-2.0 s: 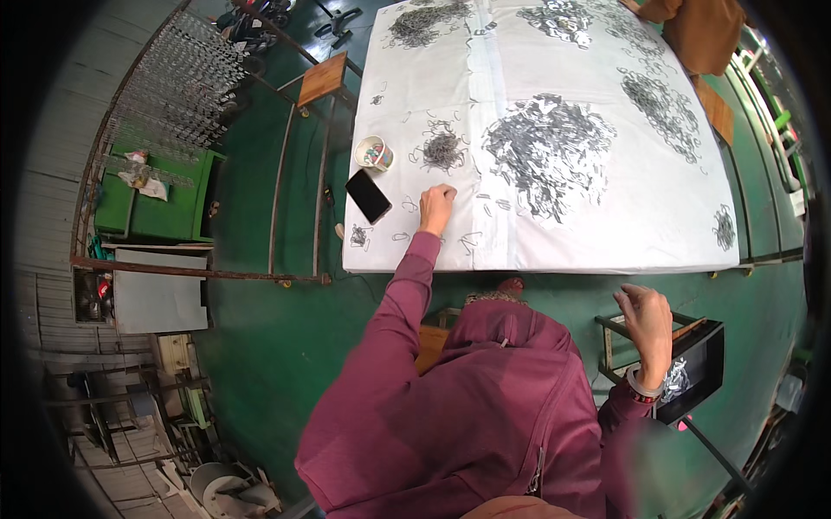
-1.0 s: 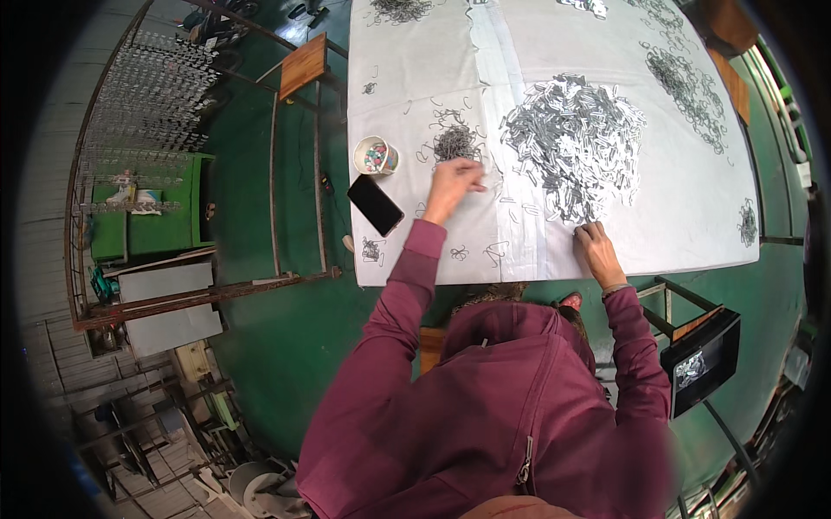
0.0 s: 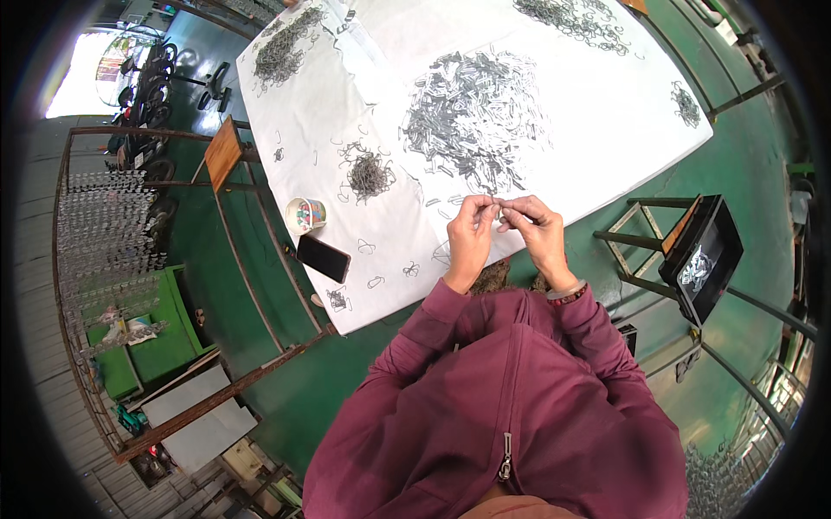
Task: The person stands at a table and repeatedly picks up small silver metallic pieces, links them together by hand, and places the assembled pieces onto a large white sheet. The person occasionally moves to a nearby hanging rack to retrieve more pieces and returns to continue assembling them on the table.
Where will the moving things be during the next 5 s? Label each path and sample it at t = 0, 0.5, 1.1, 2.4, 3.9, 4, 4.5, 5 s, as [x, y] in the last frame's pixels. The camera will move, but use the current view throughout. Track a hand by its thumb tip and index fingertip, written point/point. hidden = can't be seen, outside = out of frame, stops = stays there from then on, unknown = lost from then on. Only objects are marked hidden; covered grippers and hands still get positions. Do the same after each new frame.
chain of linked silver metal pieces and wire hooks: [500, 209] [491, 209] [518, 186] [474, 169] [480, 182] [481, 186] [479, 187] [470, 186]
left hand: [494, 207]/[493, 205] [485, 210]/[484, 207] [511, 194]/[511, 189] [348, 189]/[346, 193] [474, 187]/[471, 183] [474, 191]/[467, 187] [471, 194]/[468, 189] [459, 188]/[454, 183]
right hand: [511, 208]/[505, 200] [534, 190]/[529, 185] [524, 178]/[521, 165] [479, 172]/[473, 156] [535, 192]/[526, 185] [536, 193]/[524, 185] [529, 168]/[525, 164] [518, 184]/[516, 180]

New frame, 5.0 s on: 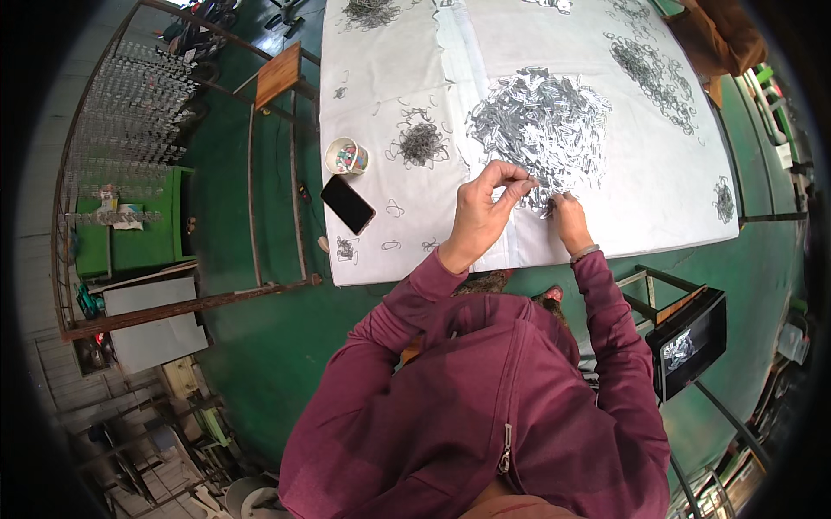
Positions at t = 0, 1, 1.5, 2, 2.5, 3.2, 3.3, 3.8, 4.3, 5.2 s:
chain of linked silver metal pieces and wire hooks: [535, 186] [569, 203] [567, 204] [572, 190] [554, 190] [542, 189] [538, 193] [559, 184] [565, 176] [608, 217]
left hand: [525, 184]/[522, 178] [554, 215]/[554, 210] [551, 212]/[551, 206] [441, 159]/[433, 161] [522, 181]/[526, 175] [533, 187]/[531, 183] [529, 191]/[526, 185] [546, 198]/[544, 189] [442, 154]/[441, 146] [432, 129]/[433, 126]
right hand: [556, 206]/[556, 202] [578, 202]/[586, 179] [577, 199]/[585, 178] [577, 189]/[579, 174] [563, 192]/[564, 180] [563, 215]/[563, 209] [559, 215]/[559, 208] [569, 182]/[569, 167] [575, 173]/[575, 159] [629, 207]/[630, 190]

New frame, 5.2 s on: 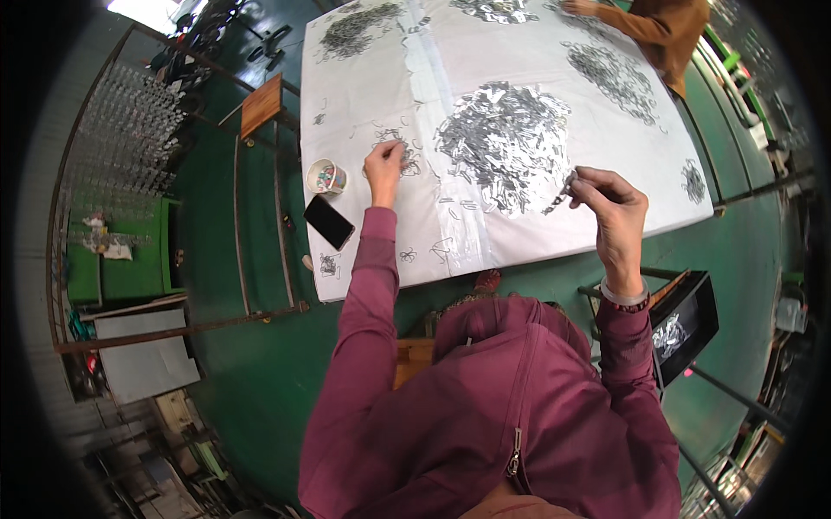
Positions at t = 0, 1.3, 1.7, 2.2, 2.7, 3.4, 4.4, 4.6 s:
chain of linked silver metal pieces and wire hooks: [560, 196] [553, 259] [552, 252] [566, 213] [600, 211] [591, 307] [510, 304] [515, 306]
left hand: [401, 145]/[402, 143] [537, 266]/[537, 259] [539, 261]/[540, 253] [562, 247]/[559, 233] [579, 230]/[578, 210] [409, 173]/[408, 171] [504, 302]/[504, 299] [510, 304]/[511, 299]
right hand: [577, 183]/[577, 169] [537, 215]/[531, 211] [541, 214]/[535, 210] [573, 193]/[571, 185] [613, 213]/[621, 195] [603, 307]/[613, 294] [547, 233]/[544, 219] [553, 222]/[547, 215]

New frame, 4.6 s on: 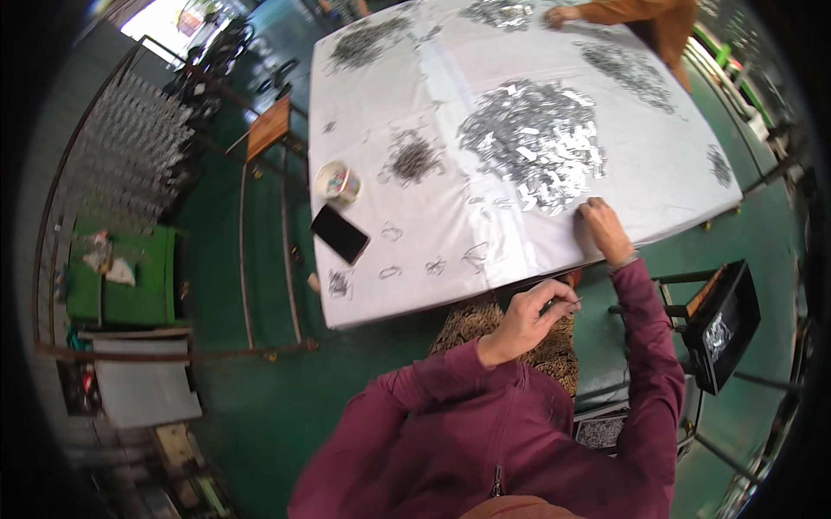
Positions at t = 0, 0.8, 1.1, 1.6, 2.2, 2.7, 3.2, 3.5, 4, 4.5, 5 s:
chain of linked silver metal pieces and wire hooks: [576, 308] [565, 278] [550, 294] [556, 294] [563, 289] [564, 292] [567, 285] [581, 280] [554, 294] [563, 281] [555, 298]
left hand: [569, 306]/[571, 299] [549, 279]/[549, 256] [427, 169]/[430, 168] [399, 149]/[402, 144] [559, 286]/[558, 280] [556, 287]/[556, 283] [557, 291]/[556, 283] [567, 289]/[567, 281] [402, 185]/[401, 192] [370, 160]/[366, 157] [556, 291]/[557, 283]
right hand: [592, 219]/[585, 212] [580, 279]/[582, 266] [569, 286]/[567, 282] [571, 291]/[573, 283] [569, 296]/[571, 285] [567, 200]/[566, 192] [582, 255]/[581, 235] [592, 281]/[595, 265] [577, 294]/[577, 284] [564, 290]/[565, 277] [566, 296]/[568, 284]

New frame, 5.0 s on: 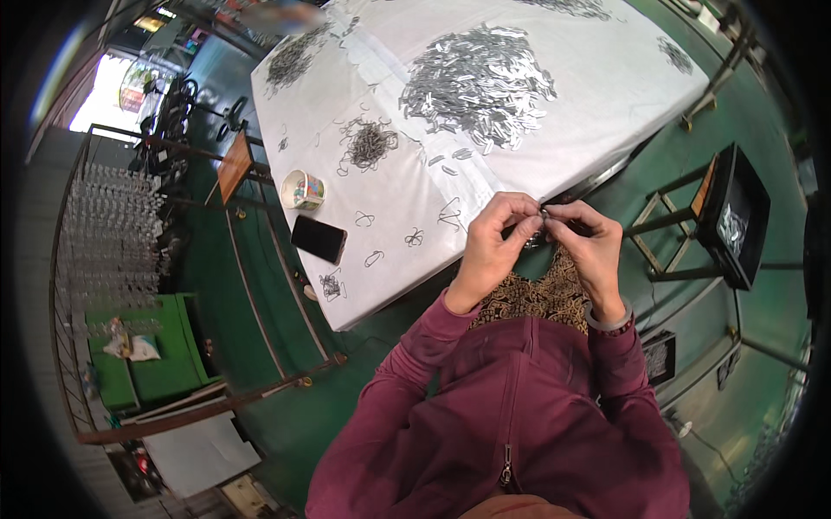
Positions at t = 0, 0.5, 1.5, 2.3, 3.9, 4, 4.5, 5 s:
chain of linked silver metal pieces and wire hooks: [538, 228] [547, 218] [553, 199] [546, 218] [554, 219] [549, 222] [556, 189] [540, 212]
left hand: [535, 221]/[534, 212] [536, 216]/[539, 214] [544, 218]/[540, 205] [376, 168]/[374, 163] [543, 222]/[545, 212] [539, 223]/[541, 212] [545, 207]/[544, 196] [369, 171]/[368, 170]
right hand: [550, 223]/[547, 211] [543, 156]/[531, 145] [565, 193]/[566, 169] [562, 203]/[559, 189] [536, 147]/[530, 146] [534, 150]/[525, 145] [565, 182]/[564, 148] [567, 188]/[563, 175]

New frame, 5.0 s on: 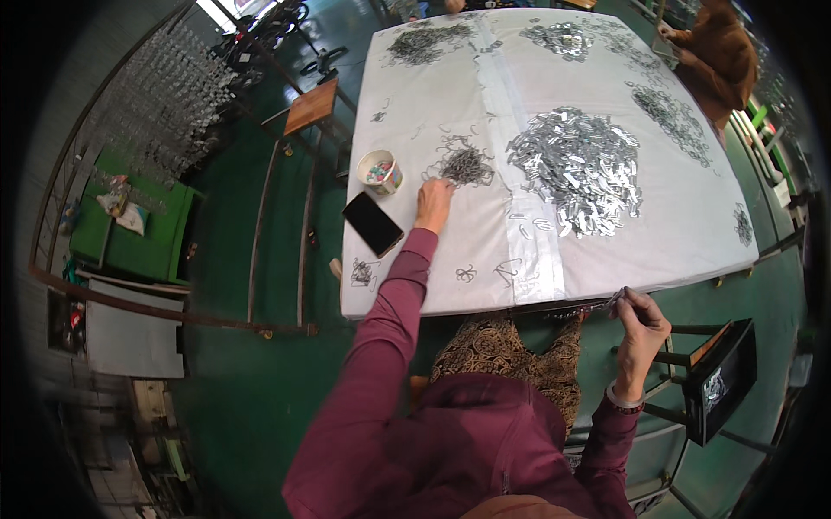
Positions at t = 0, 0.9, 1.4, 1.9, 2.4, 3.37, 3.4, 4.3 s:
chain of linked silver metal pieces and wire hooks: [591, 309] [594, 307] [591, 310] [597, 302] [589, 301] [617, 303] [618, 305] [590, 307]
left hand: [452, 187]/[451, 185] [588, 304]/[590, 297] [582, 307]/[582, 301] [587, 301]/[586, 292] [514, 228]/[515, 216] [616, 300]/[616, 293] [615, 301]/[615, 295] [585, 307]/[587, 300]
right hand: [621, 301]/[624, 289] [596, 315]/[600, 303] [574, 240]/[564, 229] [611, 285]/[611, 269] [619, 299]/[623, 286] [621, 311]/[624, 300] [619, 314]/[623, 302] [596, 261]/[597, 246]

